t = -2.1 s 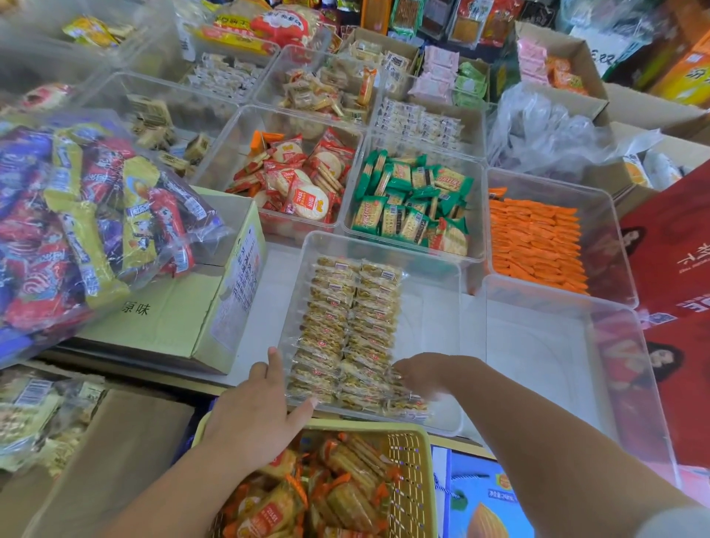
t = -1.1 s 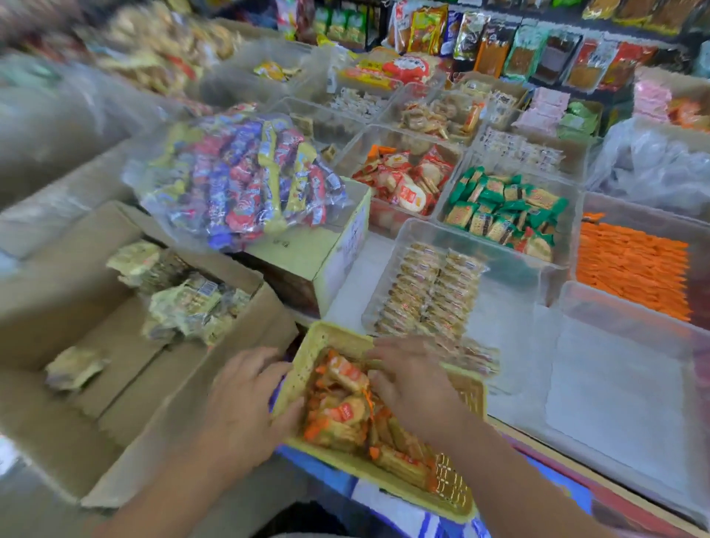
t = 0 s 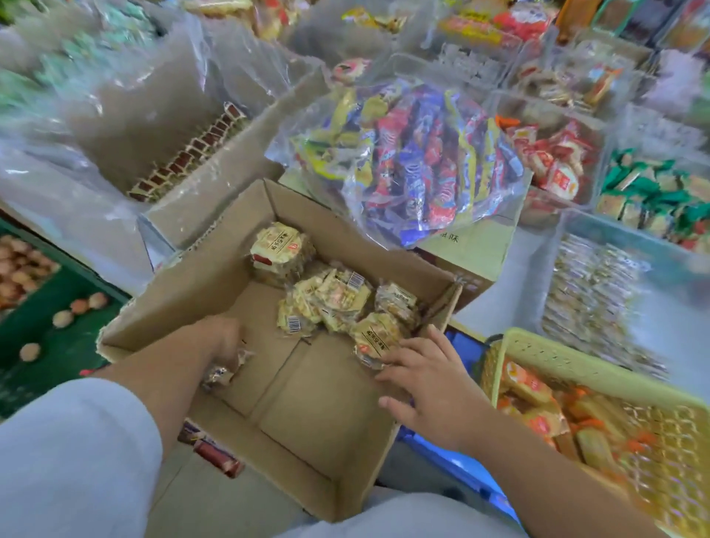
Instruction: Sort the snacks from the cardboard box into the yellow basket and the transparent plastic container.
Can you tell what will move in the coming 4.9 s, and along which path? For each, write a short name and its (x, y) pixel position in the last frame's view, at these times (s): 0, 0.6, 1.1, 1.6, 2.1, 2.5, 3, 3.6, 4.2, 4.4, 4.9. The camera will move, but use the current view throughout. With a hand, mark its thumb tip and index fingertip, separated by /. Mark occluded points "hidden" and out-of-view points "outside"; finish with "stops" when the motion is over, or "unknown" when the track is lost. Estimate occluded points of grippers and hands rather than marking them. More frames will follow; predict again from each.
clear-wrapped pale cracker packet: (343, 296) (343, 296) (343, 296) (343, 296) (354, 292) (336, 315) (482, 388) outside outside outside outside
clear-wrapped pale cracker packet: (277, 244) (277, 244) (280, 240) (282, 237) (307, 285) (326, 286) (461, 337) (701, 497) outside outside (652, 322)
clear-wrapped pale cracker packet: (225, 366) (271, 322) (294, 255) (298, 259) (292, 301) (326, 301) (434, 350) (631, 488) outside (705, 457) (608, 333)
left hand: (236, 372)/(233, 338) (266, 326)/(260, 314) (298, 236)/(273, 241) (293, 241)/(251, 233) (369, 306)/(346, 278) (342, 304)/(324, 288) (484, 373)/(457, 321) outside/(689, 462) outside outside (637, 310)/(664, 315)
right hand: (378, 396)/(371, 373) (379, 388)/(369, 370) (380, 384)/(372, 367) (380, 380)/(373, 365) (380, 380)/(374, 365) (380, 382)/(373, 354) (490, 392)/(491, 350) outside outside outside outside

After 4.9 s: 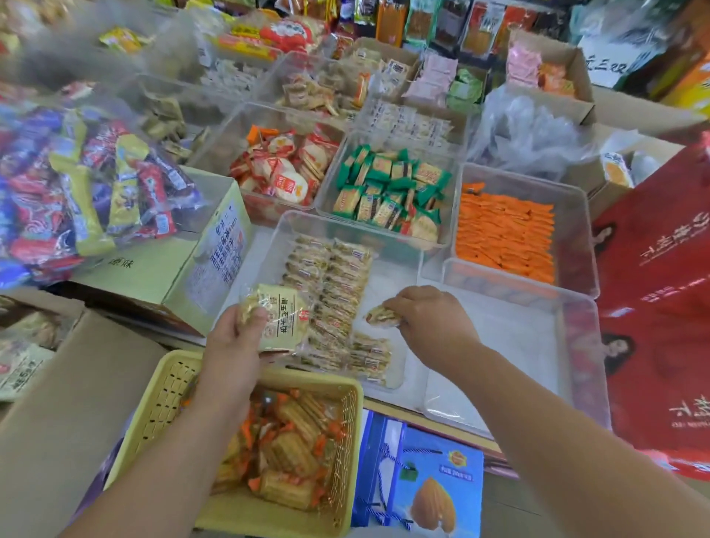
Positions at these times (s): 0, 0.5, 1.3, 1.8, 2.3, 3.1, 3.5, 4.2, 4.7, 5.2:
clear-wrapped pale cracker packet: (385, 316) (368, 331) (358, 330) hidden hidden (370, 336) stops
clear-wrapped pale cracker packet: (277, 317) (274, 322) (271, 322) (313, 359) (333, 363) (379, 314) (374, 330) (363, 327) (377, 322) (377, 322)
clear-wrapped pale cracker packet: (275, 333) (270, 333) (265, 339) (300, 373) (306, 367) (288, 322) (285, 319) (283, 316) (324, 333) (312, 345)
left hand: (262, 308)/(271, 310) (258, 309)/(265, 305) (249, 309)/(259, 305) (298, 311)/(316, 321) (314, 331)/(318, 333) (281, 313)/(278, 302) (272, 312)/(273, 301) (257, 307)/(270, 301) (288, 307)/(305, 325) (299, 331)/(305, 335)
right hand: (403, 316)/(384, 305) (383, 333)/(381, 334) (357, 331)/(356, 324) (330, 392)/(313, 344) (333, 384)/(327, 344) (394, 306)/(381, 307) (373, 321)/(377, 323) (356, 323)/(365, 320) (347, 315)/(360, 346) (308, 394)/(299, 339)

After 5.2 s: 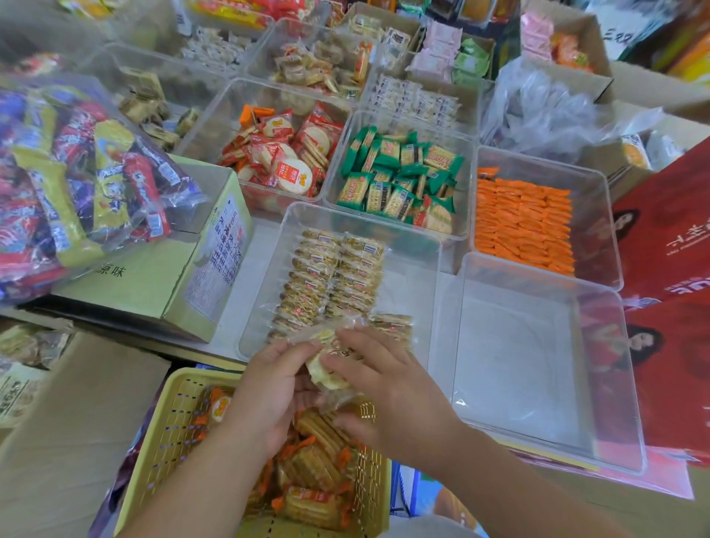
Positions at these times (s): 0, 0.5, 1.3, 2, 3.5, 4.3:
clear-wrapped pale cracker packet: (336, 359) (392, 295) (398, 317) (402, 309) stops
left hand: (320, 344)/(325, 347) (278, 321)/(244, 283) (260, 324)/(276, 312) (271, 394)/(245, 372) (3, 390)/outside (5, 406)/outside
right hand: (337, 416)/(323, 356) (414, 296)/(387, 284) (405, 317)/(395, 309) (389, 383)/(383, 365) outside outside

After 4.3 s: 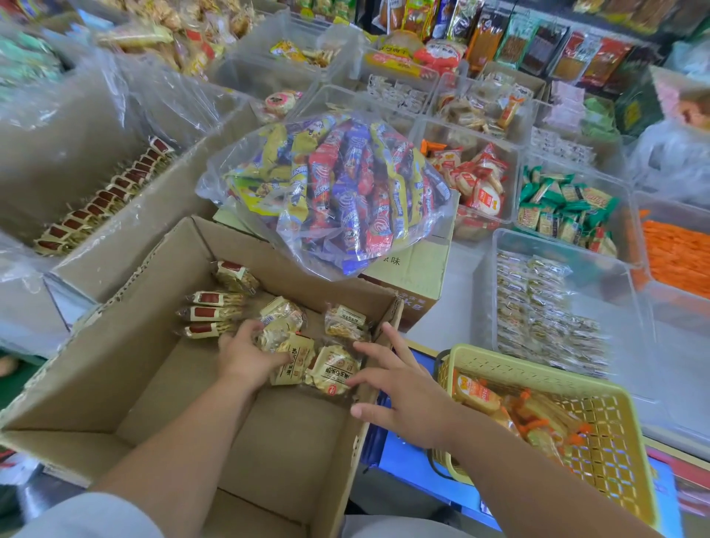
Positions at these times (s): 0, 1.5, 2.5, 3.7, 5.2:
clear-wrapped pale cracker packet: (273, 334) (626, 453) (689, 395) (604, 293) (590, 309)
clear-wrapped pale cracker packet: (292, 361) (619, 461) (663, 374) (563, 308) (563, 317)
clear-wrapped pale cracker packet: (282, 315) (522, 436) (580, 388) (511, 338) (512, 353)
left hand: (291, 357)/(265, 328) (549, 405)/(542, 384) (636, 366)/(627, 355) (526, 309)/(537, 295) (518, 306)/(533, 308)
right hand: (349, 406)/(344, 381) (643, 451)/(635, 390) (677, 428)/(645, 359) (615, 288)/(592, 287) (568, 349)/(554, 303)

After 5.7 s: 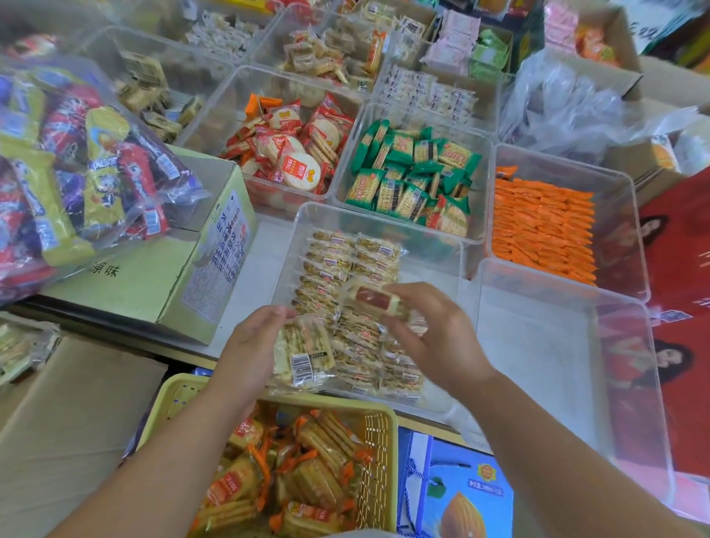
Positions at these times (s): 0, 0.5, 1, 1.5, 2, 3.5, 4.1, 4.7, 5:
clear-wrapped pale cracker packet: (375, 300) (419, 279) (409, 293) (405, 292) (416, 290) stops
clear-wrapped pale cracker packet: (302, 353) (304, 351) (305, 350) (299, 344) (331, 349) (421, 265) (409, 280) stops
left hand: (274, 302)/(298, 309) (289, 312)/(298, 307) (289, 315)/(295, 308) (287, 323)/(290, 302) (314, 315)/(328, 310) (316, 330)/(269, 279) (320, 332)/(268, 274) (321, 338)/(273, 275) (321, 334)/(275, 274)
right hand: (388, 319)/(386, 286) (436, 279)/(412, 275) (415, 287)/(419, 298) (399, 284)/(421, 260) (342, 376)/(336, 332) (446, 264)/(419, 250) (419, 280)/(408, 278) (416, 284)/(410, 282) (409, 291)/(416, 271)

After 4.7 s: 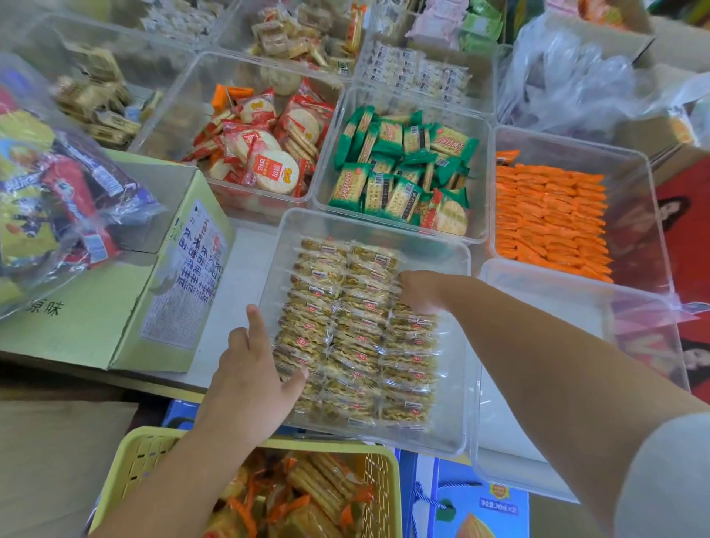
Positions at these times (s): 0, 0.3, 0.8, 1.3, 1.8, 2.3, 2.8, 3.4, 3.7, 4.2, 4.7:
bunch of wrapped cracker packets: hidden hidden outside outside outside outside outside outside outside (265, 531) (268, 322)
clear-wrapped pale cracker packet: hidden hidden outside outside outside outside outside outside outside outside (438, 340)
left hand: (309, 363)/(247, 296) (307, 359)/(251, 294) outside/(111, 490) outside outside outside outside outside outside outside/(264, 512) (275, 348)/(252, 334)
right hand: (413, 289)/(406, 287) (406, 301)/(412, 277) (196, 511)/(204, 438) outside outside outside outside outside outside outside (460, 370)/(460, 341)

